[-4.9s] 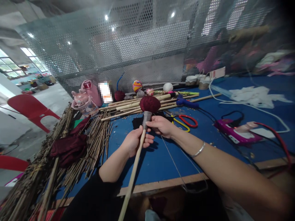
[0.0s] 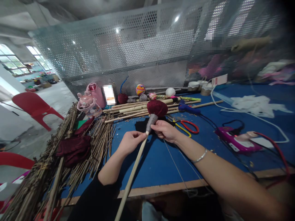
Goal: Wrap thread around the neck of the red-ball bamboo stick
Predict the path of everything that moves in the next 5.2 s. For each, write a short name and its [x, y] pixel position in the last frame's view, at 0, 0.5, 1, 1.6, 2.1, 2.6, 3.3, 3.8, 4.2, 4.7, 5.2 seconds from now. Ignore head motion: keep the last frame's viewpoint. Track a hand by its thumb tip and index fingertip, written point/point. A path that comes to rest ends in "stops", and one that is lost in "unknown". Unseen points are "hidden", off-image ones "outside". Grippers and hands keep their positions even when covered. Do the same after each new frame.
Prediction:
left hand: [145, 132]/[145, 140] [140, 129]/[140, 135] [134, 127]/[129, 131] [145, 130]/[141, 131] [146, 131]/[145, 134] [152, 137]/[145, 130] [144, 129]/[144, 126] [147, 131]/[147, 130] [145, 129]/[142, 129] [145, 129]/[143, 128] [151, 133]/[147, 131]
right hand: [151, 126]/[152, 128] [151, 126]/[154, 127] [151, 126]/[154, 127] [149, 126]/[152, 128] [151, 127]/[149, 124] [146, 129]/[148, 130] [148, 126]/[151, 128] [147, 127]/[149, 130] [149, 126]/[149, 129] [149, 127]/[150, 128] [146, 129]/[147, 131]

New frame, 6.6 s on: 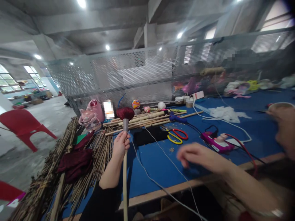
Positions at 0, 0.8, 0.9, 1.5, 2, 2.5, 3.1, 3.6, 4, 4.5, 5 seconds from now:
bamboo stick with dark red ball head: [125, 155] [123, 152] [124, 152] [123, 151] [123, 159] [129, 160] [133, 153] [138, 150] [143, 154] [140, 151] [141, 149]
thin grey thread: [154, 182] [158, 136] [157, 134] [154, 120] [153, 149] [152, 180] [159, 165] [161, 166] [161, 165] [161, 160] [161, 162]
left hand: [127, 132]/[126, 134] [126, 131]/[125, 133] [126, 131]/[125, 133] [126, 131]/[125, 133] [127, 132]/[125, 134] [137, 135]/[136, 136] [142, 133]/[140, 133] [142, 134]/[141, 136] [145, 137]/[147, 140] [144, 137]/[141, 138] [145, 138]/[144, 139]
right hand: [181, 159]/[179, 167] [135, 96]/[133, 99] [135, 92]/[133, 94] [146, 41]/[143, 49] unknown

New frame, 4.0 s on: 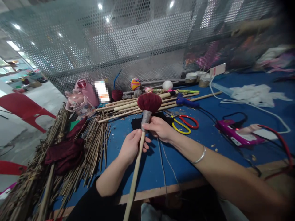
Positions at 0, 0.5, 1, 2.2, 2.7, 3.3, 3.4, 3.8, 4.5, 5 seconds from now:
left hand: [144, 129]/[146, 131] [142, 129]/[139, 128] [143, 130]/[142, 130] [142, 128]/[140, 130] [147, 131]/[143, 130] [142, 128]/[137, 127] [142, 129]/[138, 127] [144, 130]/[138, 128] [143, 129]/[140, 129] [149, 134]/[144, 131]

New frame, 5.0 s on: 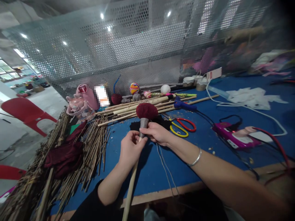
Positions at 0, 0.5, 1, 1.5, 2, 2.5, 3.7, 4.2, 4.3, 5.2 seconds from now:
bamboo stick with dark red ball head: [139, 153] [133, 151] [138, 152] [133, 151] [131, 155] [132, 151] [137, 147] [135, 151] [135, 150] [141, 158]
thin grey thread: [164, 166] [165, 164] [166, 165] [166, 165] [166, 170] [166, 166] [163, 162] [165, 165] [166, 165] [170, 168]
left hand: [147, 138]/[141, 135] [138, 130]/[138, 134] [142, 134]/[146, 136] [139, 131]/[139, 131] [140, 133]/[138, 130] [138, 132]/[136, 130] [141, 133]/[145, 138] [143, 135]/[141, 133] [141, 133]/[139, 132] [137, 132]/[139, 132]
right hand: [139, 129]/[144, 130] [141, 127]/[146, 129] [141, 130]/[144, 134] [140, 130]/[142, 133] [140, 132]/[138, 134] [140, 131]/[140, 134] [144, 128]/[140, 129] [139, 128]/[141, 132] [140, 128]/[142, 132] [144, 130]/[148, 131]

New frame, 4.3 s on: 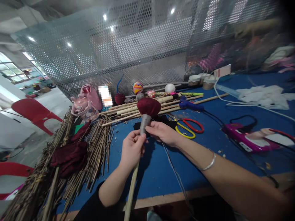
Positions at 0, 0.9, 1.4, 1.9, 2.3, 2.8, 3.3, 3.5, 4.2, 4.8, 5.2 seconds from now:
bamboo stick with dark red ball head: [139, 152] [146, 160] [143, 169] [144, 166] [142, 167] [141, 165] [140, 164] [140, 163] [142, 151] [142, 152] [140, 149]
thin grey thread: [173, 168] [176, 171] [182, 183] [181, 181] [178, 182] [174, 180] [174, 180] [173, 178] [176, 167] stops
left hand: [145, 134]/[144, 133] [142, 133]/[144, 133] [152, 111]/[151, 109] [134, 106]/[150, 109] [134, 115]/[145, 114] [132, 117]/[147, 118] [131, 116]/[151, 119] [131, 114]/[149, 115] [150, 136]/[144, 137] [149, 137]/[145, 137] [144, 131]/[143, 134]
right hand: [144, 129]/[147, 133] [149, 131]/[152, 132] [144, 146]/[152, 145] [146, 145]/[153, 145] [146, 149]/[154, 149] [144, 151]/[149, 151] [143, 150]/[153, 149] [143, 149]/[153, 149] [147, 129]/[147, 131] [146, 129]/[148, 130] [149, 127]/[152, 129]

